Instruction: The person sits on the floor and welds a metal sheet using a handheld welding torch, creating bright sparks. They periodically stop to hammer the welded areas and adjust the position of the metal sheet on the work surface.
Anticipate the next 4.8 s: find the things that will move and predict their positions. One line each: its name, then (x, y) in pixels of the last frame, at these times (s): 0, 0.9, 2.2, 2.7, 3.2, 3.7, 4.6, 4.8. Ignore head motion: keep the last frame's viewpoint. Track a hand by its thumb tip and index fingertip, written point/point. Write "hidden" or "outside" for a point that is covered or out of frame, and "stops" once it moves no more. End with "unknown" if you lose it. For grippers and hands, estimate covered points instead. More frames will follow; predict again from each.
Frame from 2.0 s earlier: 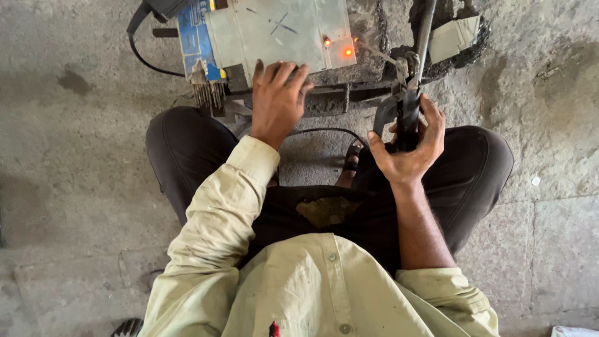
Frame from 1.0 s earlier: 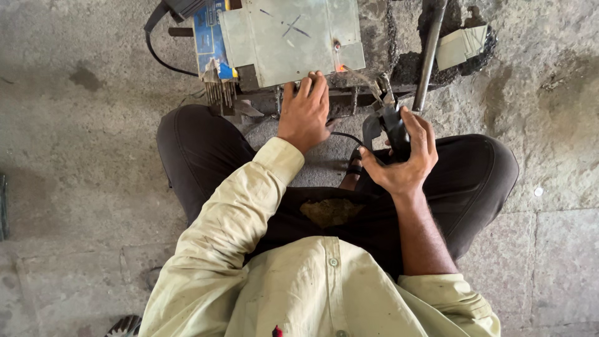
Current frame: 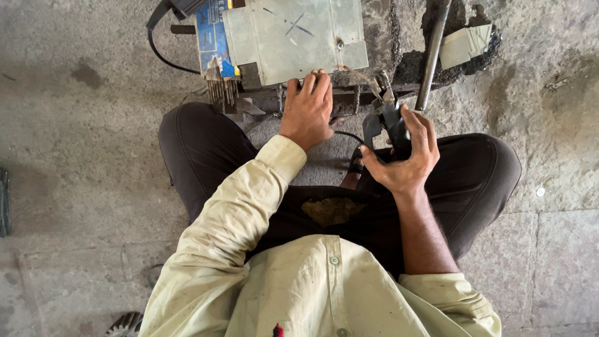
black welding electrode holder: (393, 122) (393, 121) (393, 121) (442, 113) (438, 108) (460, 104) (513, 128) (513, 129)
steel hammer: (438, 34) (438, 34) (438, 34) (438, 34) (438, 34) (438, 34) (408, 63) (405, 53)
left hand: (332, 121)/(323, 77) (324, 119)/(324, 78) (337, 121)/(323, 94) (329, 119)/(323, 70) (338, 121)/(319, 70) (354, 121)/(337, 71) (423, 28)/(415, 12) (422, 19)/(412, 22)
right hand: (368, 142)/(404, 109) (370, 141)/(405, 107) (368, 142)/(407, 106) (405, 133)/(467, 111) (401, 125)/(462, 102) (419, 121)/(484, 109) (480, 133)/(527, 138) (482, 134)/(525, 140)

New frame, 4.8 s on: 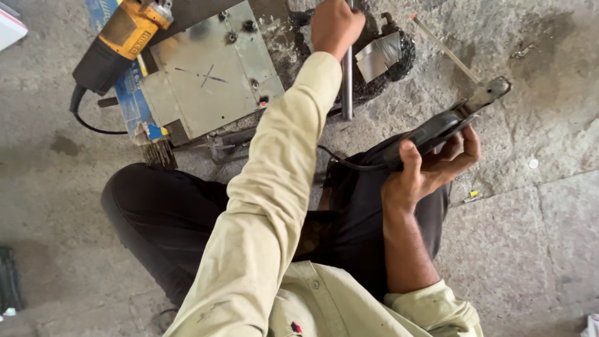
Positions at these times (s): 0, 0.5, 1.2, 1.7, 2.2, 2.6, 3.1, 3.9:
black welding electrode holder: (445, 124) (423, 120) (390, 108) (390, 106) (376, 112) (331, 120) (321, 123) (320, 124)
steel hammer: (347, 51) (162, 55) (240, 42) (248, 46) (251, 34) (236, 41) (238, 41) (265, 53)
left hand: (356, 13)/(348, 18) (200, 54)/(196, 55) (275, 34)/(272, 43) (288, 46)/(288, 35) (287, 38)/(293, 37) (276, 42)/(279, 33) (273, 50)/(276, 45) (274, 57)/(282, 53)
right hand: (410, 139)/(464, 131) (391, 141)/(443, 124) (358, 131)/(413, 113) (356, 130)/(409, 113) (344, 137)/(400, 117) (309, 150)/(346, 111) (305, 150)/(332, 112) (305, 151)/(329, 111)

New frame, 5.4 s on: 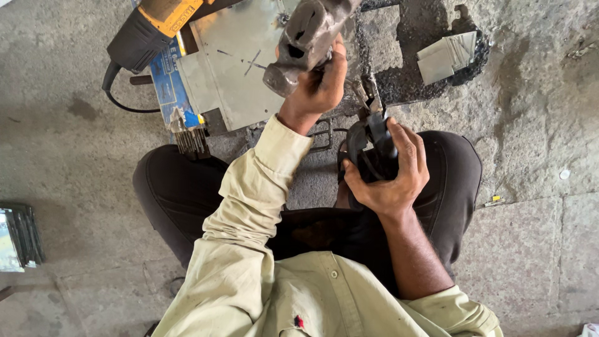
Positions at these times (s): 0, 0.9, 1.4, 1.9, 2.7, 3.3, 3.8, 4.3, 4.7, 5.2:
black welding electrode holder: (375, 133) (402, 128) (414, 128) (537, 170) (532, 215) stops
steel hammer: (311, 45) (309, 44) (321, 38) (307, 41) (352, 142) (461, 150) (383, 82) (377, 82) (381, 72) (359, 109)
left hand: (340, 51)/(349, 36) (341, 61)/(343, 49) (347, 54)/(346, 44) (341, 59)/(343, 50) (356, 189)/(344, 161) (276, 101)/(281, 101) (279, 103)/(282, 99) (276, 102)/(279, 100) (278, 101)/(280, 99) (279, 96)/(280, 92)
right hand: (352, 158)/(393, 124) (367, 154)/(425, 120) (373, 153)/(439, 129) (546, 183)/(550, 147) (342, 181)/(358, 148) (418, 163)/(416, 134) (364, 99)/(371, 87) (382, 81)/(394, 72) (381, 75)/(390, 72) (363, 112)/(376, 103)

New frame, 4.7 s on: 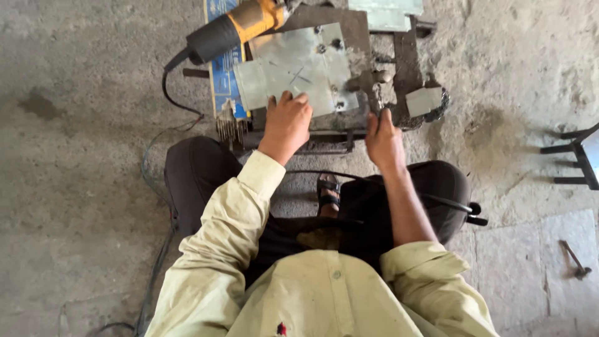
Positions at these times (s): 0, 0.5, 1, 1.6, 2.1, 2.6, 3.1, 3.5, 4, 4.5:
large metal sheet marked with an X: (296, 75) (296, 75) (296, 75) (296, 75) (296, 75) (301, 76) (301, 73) (306, 98) (303, 99) (302, 110)
steel hammer: (380, 112) (369, 132) (373, 139) (383, 109) (369, 125) (376, 137) (380, 160) (375, 157) (376, 157) (374, 146)
left hand: (300, 124)/(303, 123) (301, 121)/(303, 118) (300, 118)/(302, 113) (299, 123)/(300, 120) (299, 121)/(301, 120) (294, 123)/(294, 104) (282, 96)/(244, 53) (288, 132)/(261, 112) (282, 94)/(253, 83) (269, 81)/(260, 84)
right hand: (383, 112)/(383, 116) (375, 131)/(379, 130) (367, 140)/(377, 135) (380, 114)/(383, 119) (366, 120)/(371, 123) (370, 136)/(373, 138) (366, 152)/(370, 152) (364, 161)/(379, 138) (366, 160)/(378, 137) (368, 154)/(379, 131)

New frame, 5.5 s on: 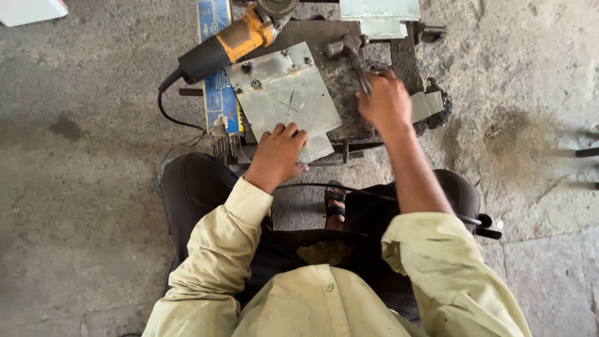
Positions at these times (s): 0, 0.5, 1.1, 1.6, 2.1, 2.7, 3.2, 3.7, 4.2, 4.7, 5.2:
large metal sheet marked with an X: (289, 105) (295, 92) (294, 94) (291, 98) (290, 102) (289, 109) (290, 100) stops
steel hammer: (365, 84) (375, 94) stops
small square metal piece: hidden hidden hidden (415, 110) (411, 115) (412, 116) (360, 118) (344, 117) (343, 117) (341, 119) (343, 124)
left hand: (306, 170)/(303, 142) (320, 149)/(318, 133) (311, 152)/(319, 134) (316, 152)/(324, 135) (314, 152)/(315, 146) (324, 157)/(324, 150) (322, 150)/(321, 147) (326, 157)/(331, 140) (330, 148)/(336, 131) (321, 150)/(334, 133) (318, 151)/(336, 139)
right hand: (363, 97)/(365, 81) (436, 103)/(447, 92) (413, 124)/(434, 111) (415, 124)/(430, 113) (421, 124)/(426, 112) (415, 125)/(425, 117) (370, 120)/(372, 111) (355, 112)/(355, 107) (355, 116)/(354, 109) (348, 118)/(352, 108) (350, 128)/(352, 117)

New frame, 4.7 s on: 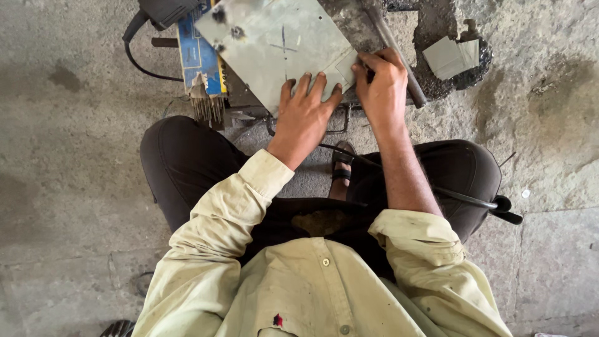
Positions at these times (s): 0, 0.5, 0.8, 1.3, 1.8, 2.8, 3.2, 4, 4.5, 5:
left hand: (319, 106)/(336, 85) (315, 107)/(339, 93) (318, 108)/(338, 96) (318, 106)/(336, 96) (319, 105)/(337, 92) (322, 102)/(338, 77) (322, 103)/(338, 78) (318, 103)/(346, 70) (322, 105)/(329, 88) (327, 104)/(338, 86)
right hand: (357, 65)/(363, 53) (358, 79)/(362, 64) (362, 85)/(363, 69) (364, 82)/(363, 69) (363, 82)/(360, 70) (360, 80)/(357, 71) (366, 80)/(369, 65) (480, 224)/(462, 237) (365, 93)/(356, 75) (362, 79)/(357, 73)

